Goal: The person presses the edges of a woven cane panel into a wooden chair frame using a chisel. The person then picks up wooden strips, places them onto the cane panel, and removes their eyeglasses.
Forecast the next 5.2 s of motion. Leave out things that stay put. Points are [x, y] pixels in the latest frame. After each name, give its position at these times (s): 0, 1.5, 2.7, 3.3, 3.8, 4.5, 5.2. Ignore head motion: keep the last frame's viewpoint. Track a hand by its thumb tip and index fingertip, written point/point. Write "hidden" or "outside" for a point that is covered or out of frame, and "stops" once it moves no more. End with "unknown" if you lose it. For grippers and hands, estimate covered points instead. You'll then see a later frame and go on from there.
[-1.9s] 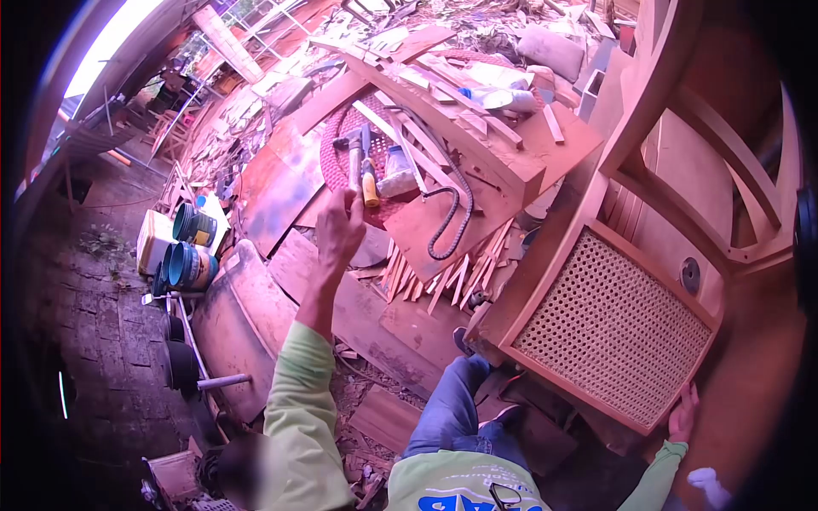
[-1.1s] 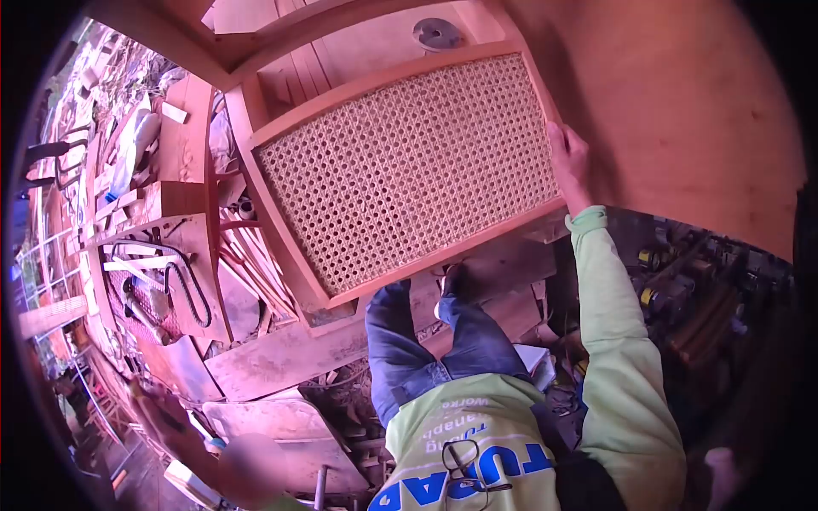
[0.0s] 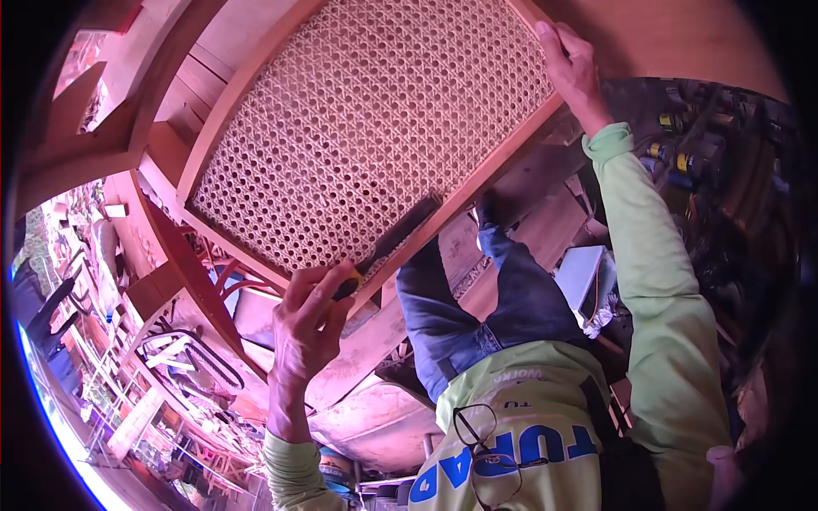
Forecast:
chisel with yellow and black handle: [373, 258] [363, 248] [366, 242] [393, 214] [378, 237] [387, 234] [380, 230]
left hand: [346, 302]/[349, 267] [329, 278]/[338, 254] [327, 276]/[335, 253] [351, 253]/[361, 227] [339, 271]/[349, 248] [343, 273]/[355, 249] [341, 266]/[351, 242]
right hand: [537, 26]/[533, 30] [371, 272]/[404, 243] [384, 275]/[407, 234] [379, 279]/[394, 248] [382, 275]/[402, 239] [381, 278]/[398, 239] [382, 275]/[405, 237]

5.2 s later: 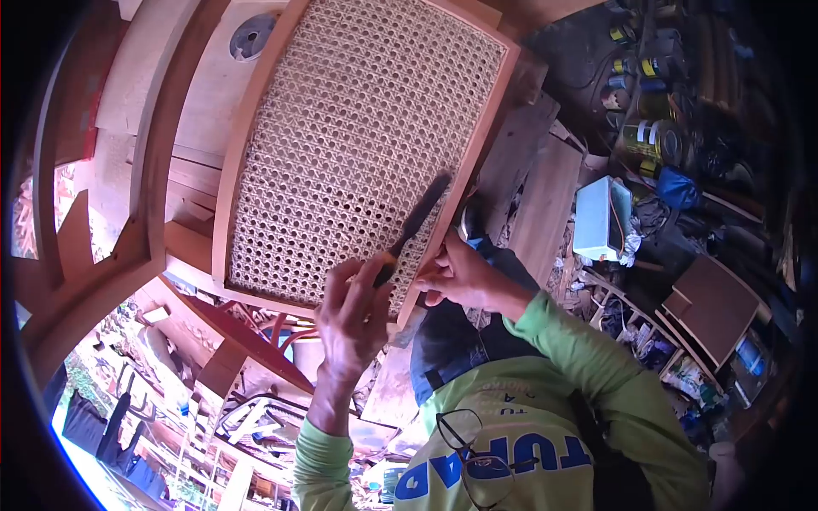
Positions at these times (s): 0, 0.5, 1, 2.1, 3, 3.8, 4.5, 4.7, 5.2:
chisel with yellow and black handle: [401, 243] [322, 225] [321, 227] [362, 286] [349, 285] [352, 252] [349, 265] [341, 268] [373, 332]
left hand: [380, 284]/[381, 262] [322, 275]/[304, 250] [318, 272]/[302, 248] [330, 317]/[334, 294] [312, 315]/[317, 287] [323, 264]/[328, 237] [323, 281]/[324, 272] [313, 294]/[313, 277] [361, 376]/[346, 351]
right hand: [417, 279]/[424, 240] [470, 190]/[452, 175] [467, 193]/[466, 179] [456, 255]/[460, 243] [448, 242]/[435, 225] [442, 239]/[441, 236] [444, 239]/[435, 237] stops

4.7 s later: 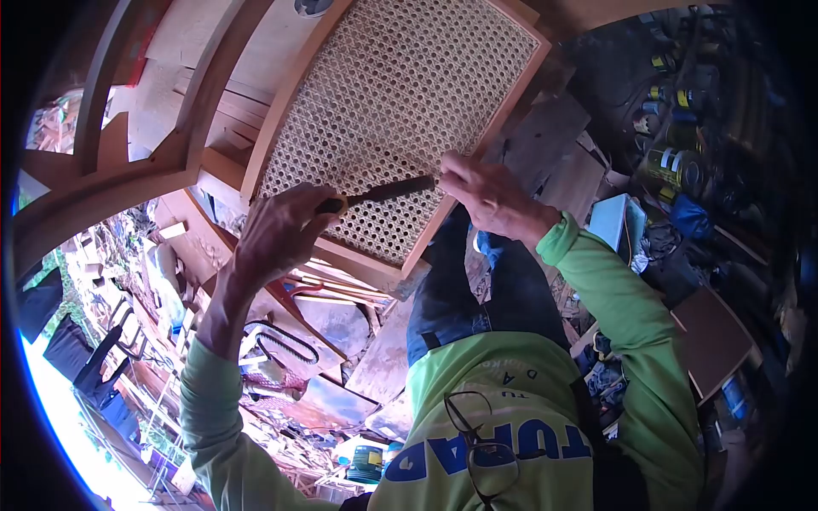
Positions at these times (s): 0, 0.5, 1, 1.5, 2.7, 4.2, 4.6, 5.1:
chisel with yellow and black handle: [363, 198] [378, 266] [388, 261] [395, 262] [427, 198] [436, 191] [432, 175] [491, 112]
left hand: [333, 216]/[336, 201] [359, 309]/[350, 279] [373, 298]/[369, 271] [382, 301]/[376, 276] [411, 237]/[404, 211] [415, 234]/[411, 206] [408, 217]/[406, 191] [471, 147]/[471, 123]
right hand: [460, 194]/[451, 188] [458, 191]/[450, 186] [455, 190]/[451, 185] [451, 191]/[449, 186] [649, 15]/[642, 18] [459, 200]/[468, 197] [455, 194]/[459, 195] [454, 192]/[451, 186]

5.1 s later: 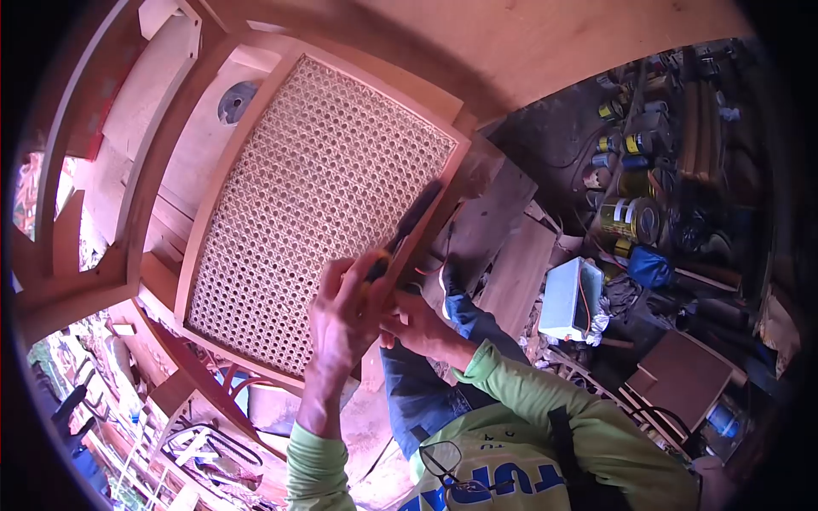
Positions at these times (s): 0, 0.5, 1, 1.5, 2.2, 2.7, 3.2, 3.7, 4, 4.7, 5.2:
chisel with yellow and black handle: [397, 240] [412, 198] [291, 257] [304, 358] [344, 399] [360, 404] [372, 439] [385, 441] [382, 438] [409, 352] [300, 417]
left hand: [379, 281]/[376, 256] [394, 243]/[387, 216] [307, 304]/[280, 286] [344, 381]/[308, 380] [385, 412]/[352, 421] [397, 422]/[366, 426] [407, 451]/[385, 456] [418, 451]/[396, 456] [413, 448]/[396, 445] [437, 390]/[402, 387] [301, 450]/[279, 430]
right hand: [371, 319]/[369, 310] [385, 317]/[387, 309] [302, 129]/[287, 79] [307, 126]/[284, 89] [219, 321]/[196, 328] [212, 320]/[186, 328] [311, 367]/[299, 377] [378, 355]/[343, 363] [398, 339]/[361, 340] [435, 405]/[403, 383] [406, 244]/[416, 253]

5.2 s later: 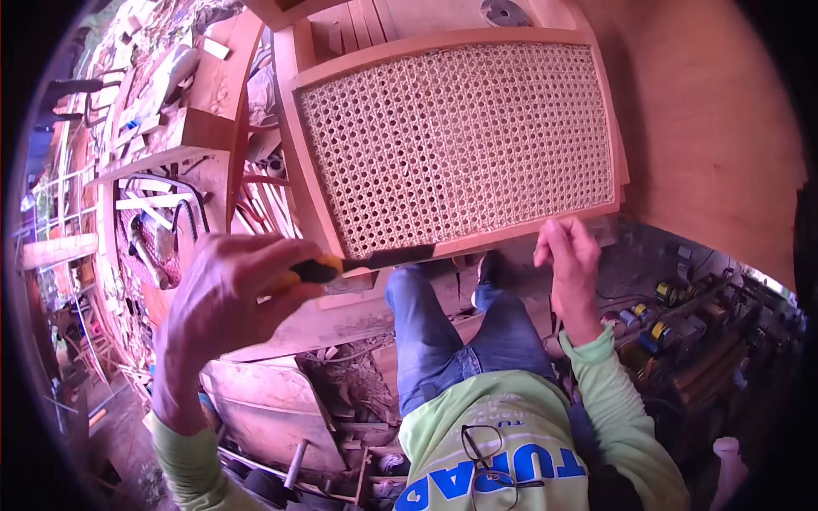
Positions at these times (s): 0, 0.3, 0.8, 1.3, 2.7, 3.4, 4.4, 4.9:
chisel with yellow and black handle: [355, 264] [334, 228] [380, 210] [402, 250] [421, 254] [447, 273] [350, 245] [320, 271]
left hand: [310, 297]/[321, 257] [278, 242]/[300, 208] [314, 209]/[345, 179] [365, 247]/[379, 237] [391, 263]/[395, 249] [429, 282]/[415, 272] [291, 273]/[307, 244] [284, 292]/[285, 273]
right hand: [549, 224]/[545, 237] [511, 232]/[538, 222] [510, 234]/[536, 204] [511, 227]/[538, 208] [508, 233]/[533, 206] [505, 235]/[531, 200] [512, 230]/[538, 212] [533, 216]/[532, 220]

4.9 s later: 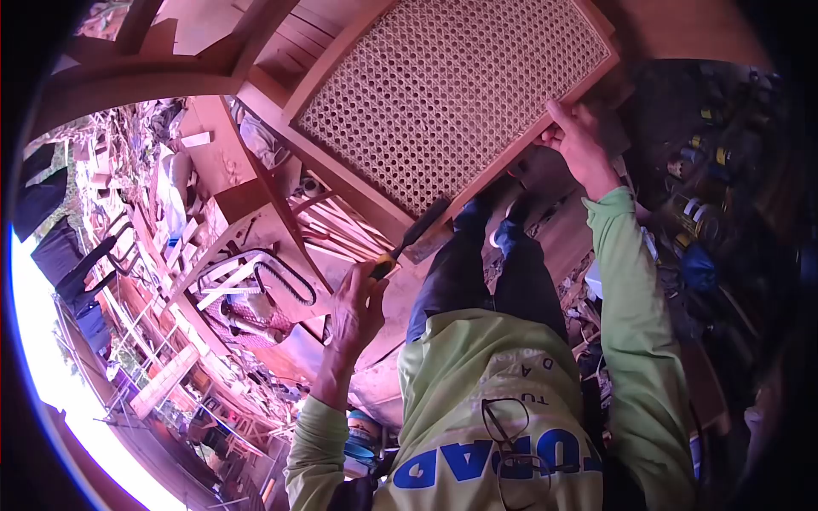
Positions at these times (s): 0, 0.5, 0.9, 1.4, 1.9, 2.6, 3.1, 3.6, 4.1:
chisel with yellow and black handle: [401, 247] [403, 237] [401, 229] [424, 205] [409, 218] [414, 221] [416, 217] [411, 219] [397, 170]
left hand: [382, 281]/[374, 265] [382, 269]/[375, 251] [378, 259]/[374, 240] [397, 237]/[394, 219] [380, 252]/[375, 234] [389, 255]/[381, 231] [392, 253]/[386, 230] [390, 250]/[382, 225] [354, 178]/[365, 167]
right hand: [549, 103]/[551, 107] [557, 108]/[551, 107] [559, 110]/[550, 110] stops

